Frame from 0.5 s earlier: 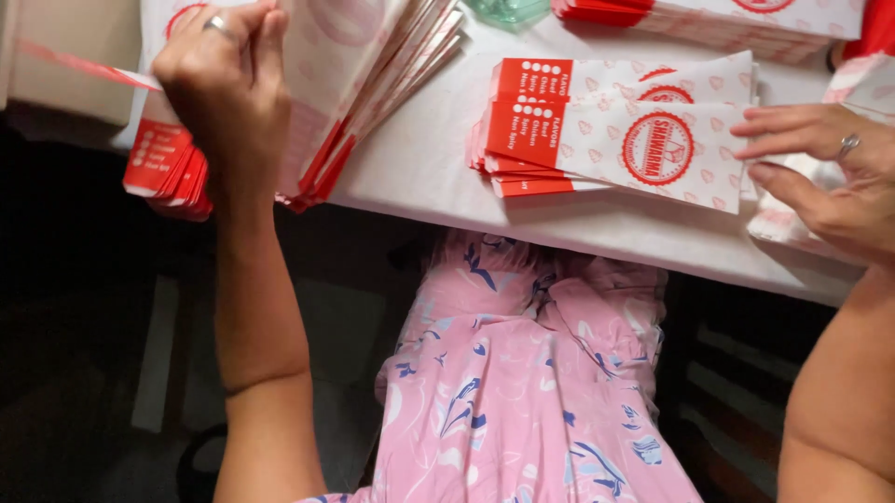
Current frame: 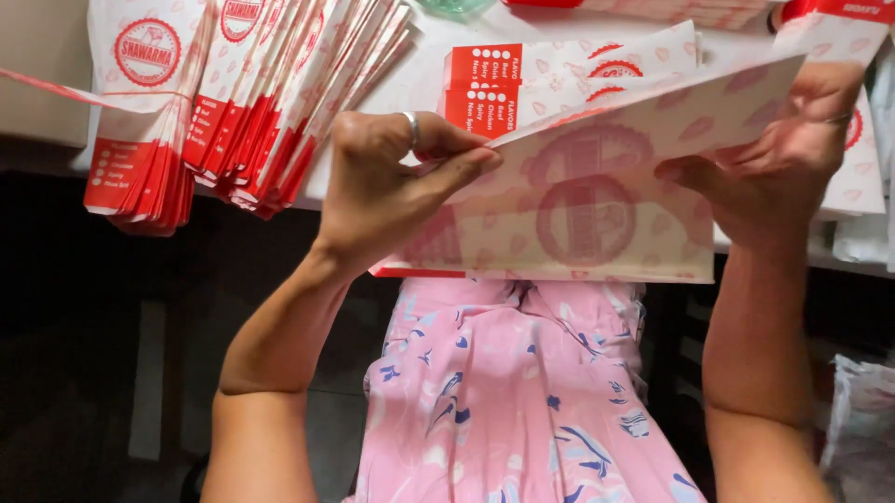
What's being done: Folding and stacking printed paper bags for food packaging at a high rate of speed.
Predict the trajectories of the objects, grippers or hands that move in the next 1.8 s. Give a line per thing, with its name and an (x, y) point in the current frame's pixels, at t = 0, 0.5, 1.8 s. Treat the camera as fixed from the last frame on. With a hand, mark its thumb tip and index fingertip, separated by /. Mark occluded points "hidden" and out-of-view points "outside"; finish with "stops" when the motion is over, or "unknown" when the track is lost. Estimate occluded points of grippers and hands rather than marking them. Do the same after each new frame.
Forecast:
red and white shawarma paper bag: (587, 189) (610, 219) (567, 94)
left hand: (493, 158)/(484, 149) (532, 99)/(521, 102) (558, 226)/(556, 210)
right hand: (676, 172)/(780, 88) (787, 155)/(838, 146) (697, 250)/(790, 216)

